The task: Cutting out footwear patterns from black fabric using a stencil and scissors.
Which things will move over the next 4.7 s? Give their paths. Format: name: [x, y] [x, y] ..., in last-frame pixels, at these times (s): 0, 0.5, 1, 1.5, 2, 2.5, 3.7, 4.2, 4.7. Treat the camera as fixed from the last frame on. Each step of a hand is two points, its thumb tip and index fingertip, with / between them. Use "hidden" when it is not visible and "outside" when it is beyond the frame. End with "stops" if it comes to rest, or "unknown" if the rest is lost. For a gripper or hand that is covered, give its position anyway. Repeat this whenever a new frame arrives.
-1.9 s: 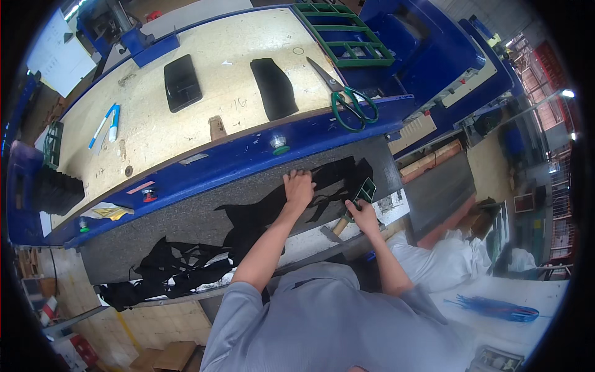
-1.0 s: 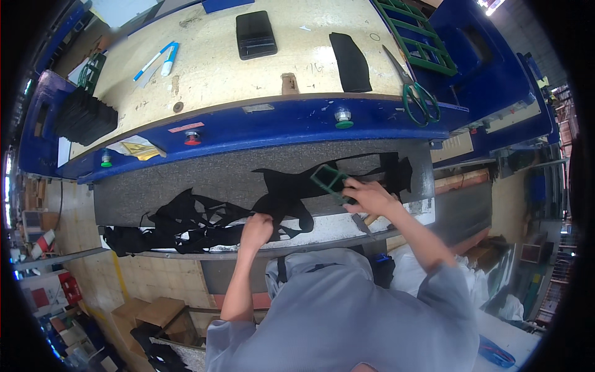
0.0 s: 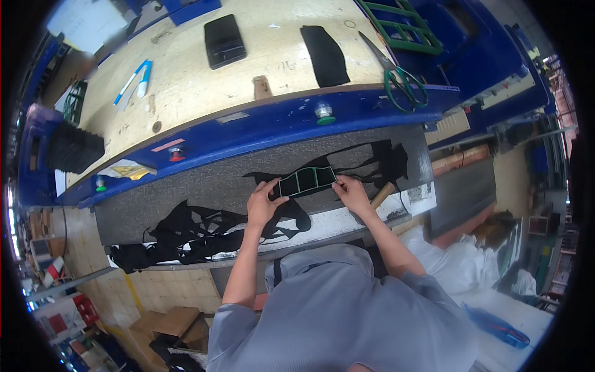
green metal cutting die: [307, 180] [306, 180] [302, 160] stops
wooden-handled hammer: [379, 198] [379, 198] [379, 198] [379, 198] [379, 198] [379, 198] [379, 198] [370, 197] [357, 207]
grey sliding cutting board: [260, 200] [260, 200] [252, 183] [243, 167] [239, 173] [253, 187] [260, 191] stops
left hand: [285, 200]/[279, 179] [282, 203]/[277, 180] [286, 221]/[280, 225] [278, 191]/[272, 199] [279, 191]/[274, 197] [283, 208]/[278, 216] [287, 185]/[279, 195] [285, 176]/[275, 184] [295, 175]/[287, 184]
right hand: [333, 187]/[333, 179] [335, 191]/[336, 179] [337, 147]/[336, 139] [320, 132]/[327, 142] [323, 210]/[324, 195] [327, 221]/[327, 210] [356, 198]/[351, 190] [377, 201]/[376, 189] [356, 215]/[360, 210]

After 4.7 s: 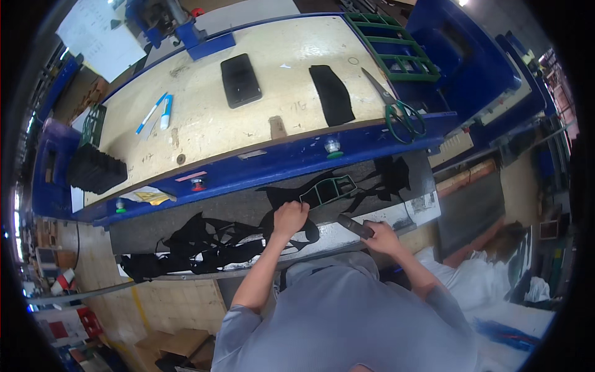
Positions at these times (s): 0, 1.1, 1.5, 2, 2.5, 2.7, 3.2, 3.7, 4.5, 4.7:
green metal cutting die: [328, 191] [361, 194] [372, 191] stops
green-handled scissors: [393, 106] [393, 106] [393, 106] [393, 106] [393, 106] [393, 106] [393, 106] [393, 106] [389, 164] [356, 221]
black fabric sheet with cutouts: [284, 202] [284, 202] [284, 202] [284, 202] [284, 202] [285, 211] [285, 208] [304, 203] [297, 203] [297, 203]
black fabric pattern pieces: hidden [319, 190] [318, 205] [312, 210] [314, 201] [316, 205] [314, 206] [329, 198] [323, 200] [319, 203]
left hand: [305, 202]/[298, 210] [305, 203]/[298, 194] [308, 220]/[306, 207] [302, 225]/[294, 217] [302, 206]/[301, 203] [311, 214]/[308, 214] [312, 210]/[312, 212] [327, 199]/[321, 203] [327, 195]/[323, 206] [324, 199]/[315, 217]
right hand: [363, 237]/[366, 232] [347, 213]/[345, 204] [337, 215]/[332, 197] [322, 214]/[318, 189] [321, 190]/[322, 188] [318, 191]/[320, 190] [324, 189]/[325, 188] [347, 187]/[350, 178] [385, 188]/[390, 160] [352, 233]/[348, 223]

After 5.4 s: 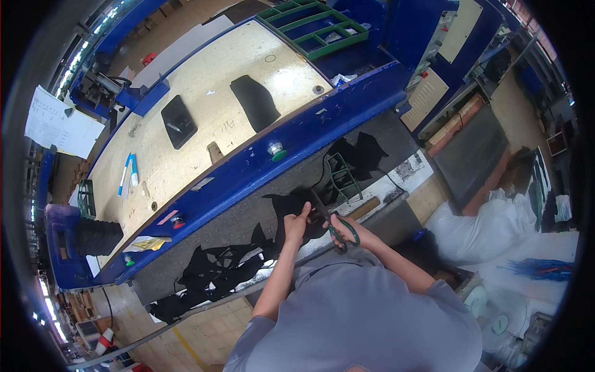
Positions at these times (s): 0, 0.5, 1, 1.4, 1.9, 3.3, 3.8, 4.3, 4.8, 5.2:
black fabric pattern pieces: [305, 205] [307, 208] [306, 208] [305, 208] [305, 209] [299, 222] [308, 228] [309, 227] [308, 226] [306, 231]
left hand: [309, 201]/[308, 221] [310, 207]/[312, 224] [310, 207]/[314, 221] [307, 209]/[308, 224] [307, 210]/[308, 224] [304, 224]/[299, 228] [304, 216]/[302, 235] stops
right hand: [333, 214]/[326, 227] [328, 210]/[321, 221] [324, 210]/[320, 221] [323, 215]/[321, 221] [319, 217]/[320, 223] [328, 222]/[326, 234] [330, 219]/[324, 230] [326, 223]/[321, 226] stops

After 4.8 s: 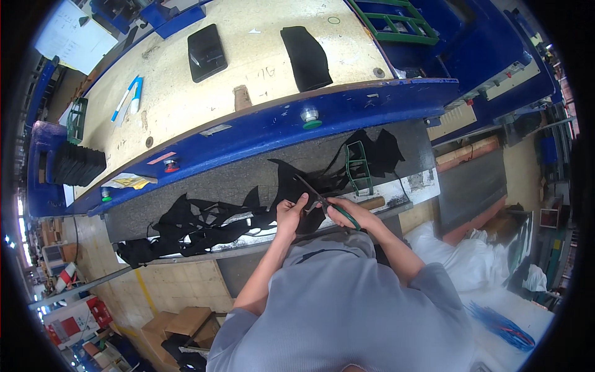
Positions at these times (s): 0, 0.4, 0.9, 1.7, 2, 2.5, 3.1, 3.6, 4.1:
green-handled scissors: [326, 203] [327, 209] [324, 207] [324, 207] [322, 206] [321, 207] [321, 208] [367, 226] [388, 60]
black fabric pattern pieces: [309, 205] [305, 210] [305, 212] [305, 213] [305, 213] [304, 214] [303, 214] [242, 202] [293, 183]
left hand: [305, 192]/[300, 211] [306, 195]/[300, 211] [307, 197]/[297, 209] [306, 198]/[298, 211] [307, 199]/[298, 210] [306, 199]/[295, 211] [305, 202]/[300, 213] [259, 209]/[255, 190] [304, 192]/[305, 170]
right hand: [326, 209]/[320, 207] [331, 207]/[319, 213] [328, 208]/[318, 213] [324, 213]/[318, 215] [322, 215]/[319, 213] [323, 210]/[315, 215] [322, 214]/[317, 216] [364, 237]/[366, 223] [395, 77]/[399, 58]

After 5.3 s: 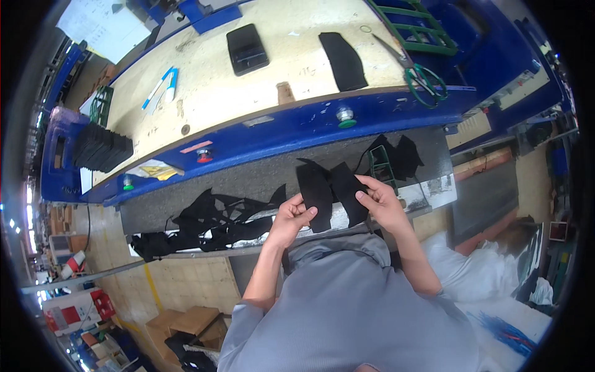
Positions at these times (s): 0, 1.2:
black fabric pattern pieces: [327, 195] [339, 190]
left hand: [317, 209]/[319, 194] [320, 187]/[332, 174]

